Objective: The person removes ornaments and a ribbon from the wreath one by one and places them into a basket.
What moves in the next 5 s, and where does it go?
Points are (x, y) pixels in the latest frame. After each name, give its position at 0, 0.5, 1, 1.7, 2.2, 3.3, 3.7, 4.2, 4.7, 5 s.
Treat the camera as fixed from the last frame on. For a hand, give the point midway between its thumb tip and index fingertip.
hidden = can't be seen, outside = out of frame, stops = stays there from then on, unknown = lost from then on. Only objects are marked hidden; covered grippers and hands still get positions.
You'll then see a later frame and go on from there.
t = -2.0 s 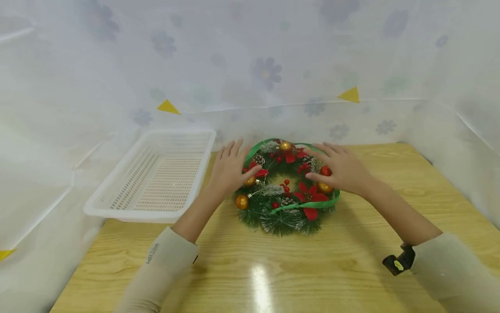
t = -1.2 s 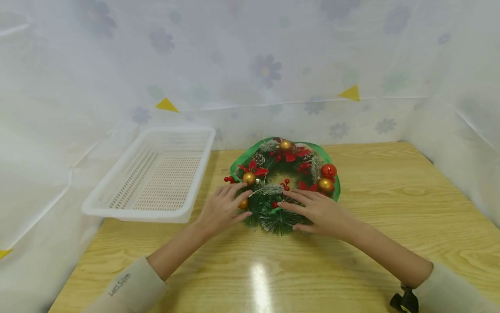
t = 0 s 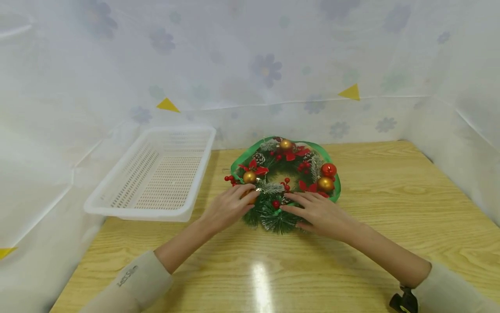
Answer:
gold ball ornament: (250, 197) (258, 193) (264, 189) (253, 171) (225, 158) (176, 164) (181, 174) (180, 187) (174, 177) (174, 177)
left hand: (259, 199) (267, 195) (272, 192) (261, 174) (231, 158) (181, 166) (187, 178) (188, 184) (189, 170) (195, 161)

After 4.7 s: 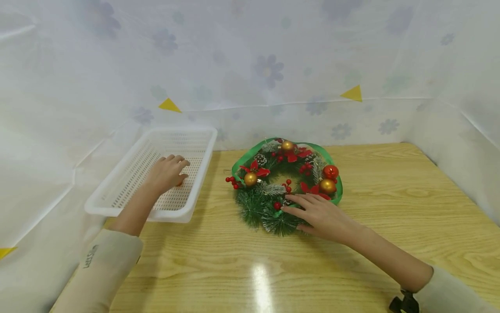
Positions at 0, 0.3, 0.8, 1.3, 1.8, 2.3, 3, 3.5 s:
gold ball ornament: (250, 179) (250, 179) (250, 179) (253, 179) (253, 181) (256, 177) (266, 173) (271, 170)
left hand: (190, 171) (196, 162) (231, 159) (259, 177) (259, 181) (261, 179) (271, 174) (275, 170)

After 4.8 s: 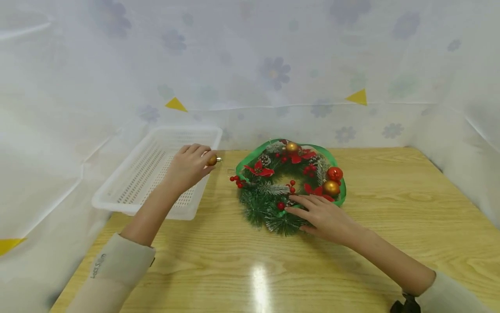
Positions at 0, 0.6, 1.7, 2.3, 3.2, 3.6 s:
gold ball ornament: (211, 159) (185, 166) (188, 186) (193, 187) (193, 187) hidden
left hand: (217, 161) (190, 169) (189, 184) (188, 174) (229, 148) (258, 142)

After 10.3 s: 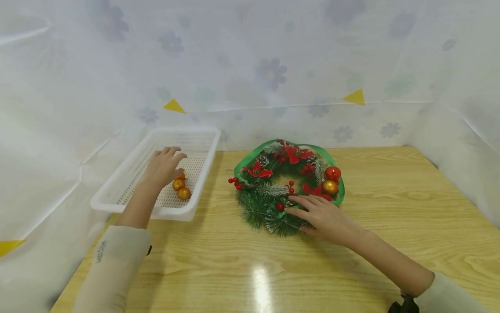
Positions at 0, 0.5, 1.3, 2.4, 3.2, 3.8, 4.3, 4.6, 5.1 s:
gold ball ornament: (330, 187) (330, 187) hidden (321, 189) (312, 195) (302, 199) (302, 199) (301, 198) (297, 199)
left hand: (186, 163) (217, 153) (294, 202) (290, 212) (277, 203) (267, 196) (285, 208) (285, 210) (275, 203)
right hand: (295, 221) (295, 221) (309, 189) (337, 170) (340, 182) (339, 192) (335, 167) (331, 164) (329, 172)

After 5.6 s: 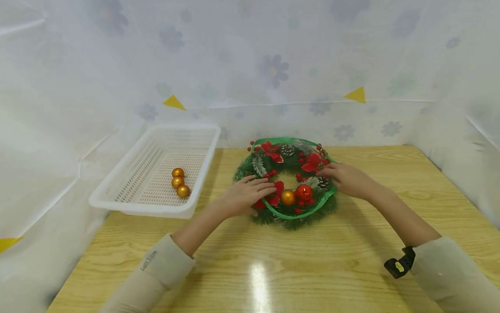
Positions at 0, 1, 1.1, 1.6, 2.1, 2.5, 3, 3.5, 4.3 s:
gold ball ornament: (288, 197) (288, 198) (288, 196) (288, 190) (290, 184) (294, 179) (298, 175) (301, 172) (299, 163)
left hand: (269, 202) (296, 198) (296, 197) (296, 191) (298, 185) (302, 179) (306, 174) (309, 171) (308, 163)

